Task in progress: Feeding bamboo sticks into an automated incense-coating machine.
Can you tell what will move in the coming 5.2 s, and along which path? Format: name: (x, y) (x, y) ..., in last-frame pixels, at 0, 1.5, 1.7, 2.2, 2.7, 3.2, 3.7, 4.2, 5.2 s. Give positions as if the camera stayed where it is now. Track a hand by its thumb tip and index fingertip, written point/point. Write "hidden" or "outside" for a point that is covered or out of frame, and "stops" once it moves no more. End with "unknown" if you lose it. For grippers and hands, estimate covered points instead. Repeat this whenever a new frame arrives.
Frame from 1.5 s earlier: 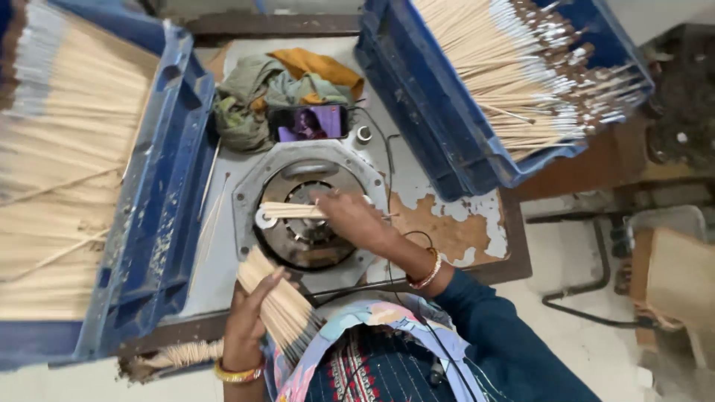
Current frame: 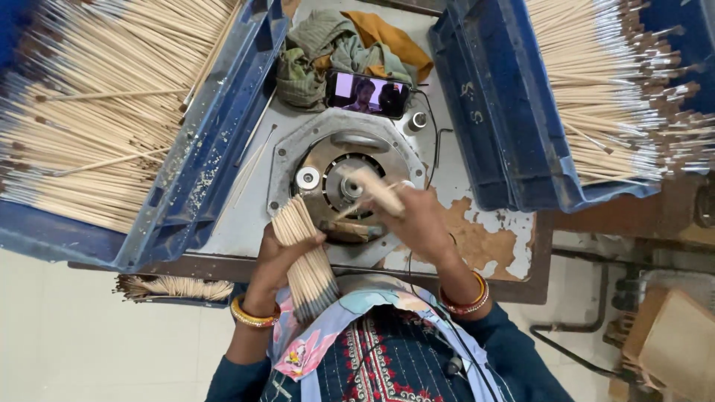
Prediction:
small bunch of wooden sticks: (380, 193) (327, 235) (388, 179) (355, 196) (335, 240) (368, 185) (346, 222) (358, 189) (358, 186)
left hand: (322, 239)/(317, 222) (325, 247)/(320, 226) (314, 238)/(308, 226) (317, 246)/(312, 229) (333, 247)/(329, 232) (310, 235)/(304, 225) (327, 255)/(320, 233) (299, 248)/(297, 237) (312, 251)/(308, 239)
right hand: (371, 201)/(371, 189) (345, 237)/(339, 220) (383, 195)/(377, 179) (354, 210)/(353, 188) (340, 249)/(341, 229) (385, 198)/(384, 177) (355, 233)/(345, 215) (375, 195)/(368, 175) (364, 199)/(358, 183)

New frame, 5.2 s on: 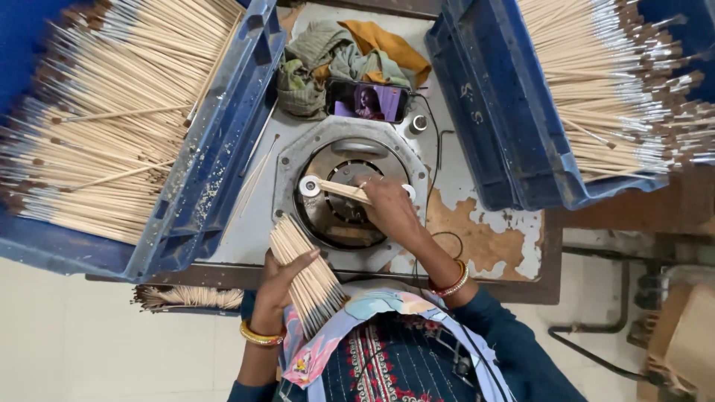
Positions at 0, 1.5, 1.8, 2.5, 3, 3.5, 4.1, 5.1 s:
large bundle of metal-tipped wooden sticks: (306, 274) (306, 279) (309, 270) (305, 277) (309, 275) (314, 267) (331, 260) (297, 275)
small bunch of wooden sticks: (355, 193) (353, 197) (336, 240) (360, 199) (364, 199) (363, 201) (369, 194) (363, 237)
left hand: (314, 260)/(309, 248) (311, 263)/(308, 249) (334, 258)/(327, 235) (318, 262)/(311, 246) (315, 250)/(310, 238) (327, 251)/(322, 233) (347, 248)/(338, 223) (299, 252)/(305, 246)
right hand: (362, 206)/(355, 190) (370, 203)/(362, 187) (352, 247)/(348, 232) (368, 216)/(363, 188) (379, 202)/(368, 182) (355, 222)/(357, 214) (355, 215)/(363, 205) (368, 266)/(364, 258)

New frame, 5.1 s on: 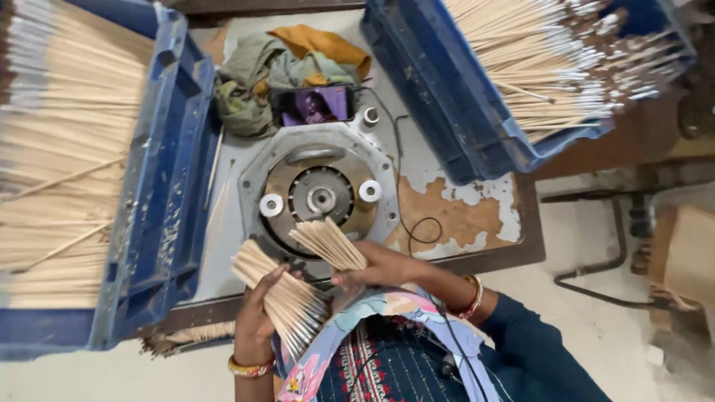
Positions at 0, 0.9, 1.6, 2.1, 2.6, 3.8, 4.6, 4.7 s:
large bundle of metal-tipped wooden sticks: (279, 296) (279, 288) (282, 280) (284, 289) (290, 286) (280, 293) stops
small bunch of wooden sticks: hidden hidden hidden hidden hidden (339, 188) (321, 194) (317, 199)
left hand: (276, 273)/(282, 265) (282, 270)/(275, 260) (288, 262)/(283, 253) (290, 270)/(285, 261) (293, 271)/(286, 257) (281, 275)/(280, 265) stops
right hand: (342, 276)/(338, 268) outside (528, 50)/(502, 30) (487, 73)/(482, 27) (517, 70)/(502, 38) (332, 197)/(330, 185) (335, 197)/(332, 191) (329, 205)/(325, 201)

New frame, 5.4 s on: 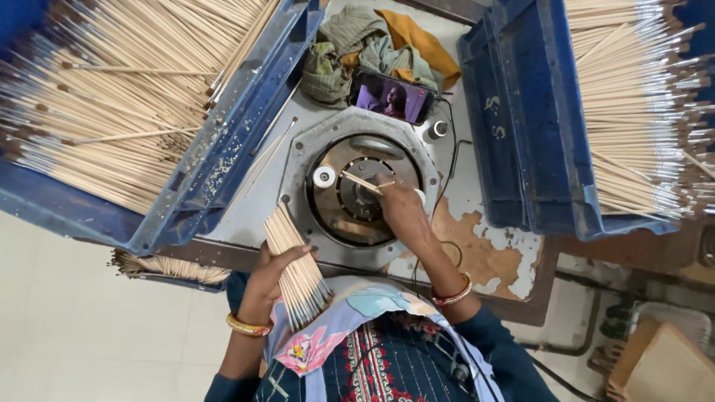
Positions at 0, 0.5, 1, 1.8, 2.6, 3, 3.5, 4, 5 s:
large bundle of metal-tipped wooden sticks: (296, 266) (303, 250) (305, 264) (305, 266) (308, 265) (311, 256) (307, 259) (297, 268) (302, 271)
small bunch of wooden sticks: (366, 184) (420, 199) (383, 187) (380, 193) (376, 198) (380, 179) (419, 184) (365, 186) (360, 210)
left hand: (306, 253)/(302, 243) (327, 238)/(318, 220) (320, 250)/(316, 236) (325, 252)/(317, 237) (324, 253)/(321, 240) (328, 247)/(326, 232) (321, 246)/(315, 234) (309, 255)/(305, 243) (321, 259)/(314, 239)
right hand: (383, 192)/(379, 181) (401, 201)/(391, 193) (378, 205)/(374, 195) (378, 211)/(369, 193) (379, 211)/(374, 192) (401, 202)/(398, 186) (410, 192)/(412, 185) (381, 197)/(375, 183) (363, 231)/(357, 207)

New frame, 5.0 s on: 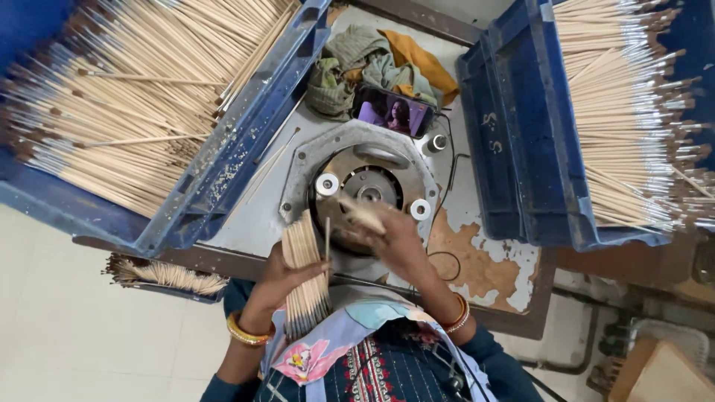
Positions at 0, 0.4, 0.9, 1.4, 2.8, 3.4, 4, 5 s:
small bunch of wooden sticks: (365, 216) (372, 191) (339, 252) (365, 199) (372, 198) (387, 224) (365, 220) (381, 223)
left hand: (324, 263)/(317, 243) (309, 239)/(309, 235) (338, 270)/(330, 244) (306, 259)/(307, 250) (310, 247)/(312, 241) (334, 261)/(333, 243) (329, 265)/(326, 245) (334, 258)/(332, 239)
right hand: (367, 236)/(362, 212) (397, 207)/(391, 194) (361, 261)/(350, 247) (388, 207)/(378, 197) (397, 211)/(389, 194) (382, 240)/(380, 226) (362, 236)/(367, 214) (382, 238)/(383, 222)

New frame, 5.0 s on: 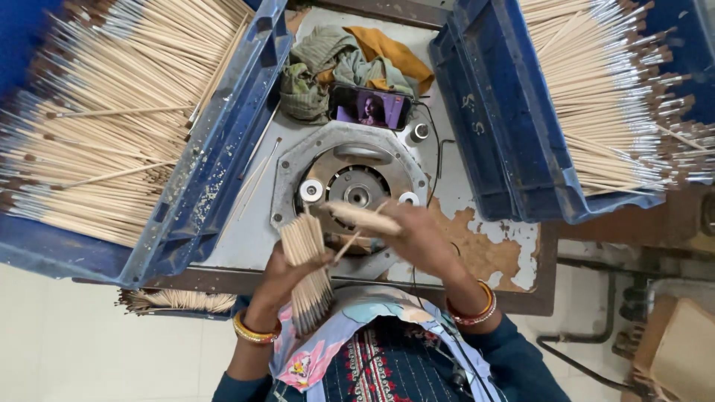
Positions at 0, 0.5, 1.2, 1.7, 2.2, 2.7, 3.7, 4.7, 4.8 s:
large bundle of metal-tipped wooden sticks: (307, 272) (301, 273) (299, 275) (305, 262) (307, 280) (299, 276) (303, 269) (316, 277) (322, 280)
small bunch of wooden sticks: (369, 219) (357, 197) (355, 198) (383, 185) (349, 219) (360, 194) (358, 193) (358, 225) (345, 258)
left hand: (329, 258)/(325, 240) (311, 262)/(308, 252) (306, 258)/(305, 251) (320, 249)/(317, 241) (321, 264)/(316, 248) (313, 257)/(310, 249) (314, 259)/(313, 248) (332, 272)/(328, 252) (337, 274)/(335, 250)
right hand: (372, 234)/(370, 218) (369, 206)/(365, 193) (377, 204)/(368, 189) (399, 197)/(393, 189) (346, 233)/(345, 215) (381, 204)/(376, 178) (377, 200)/(372, 192) (355, 237)/(356, 216) (356, 270)/(348, 253)

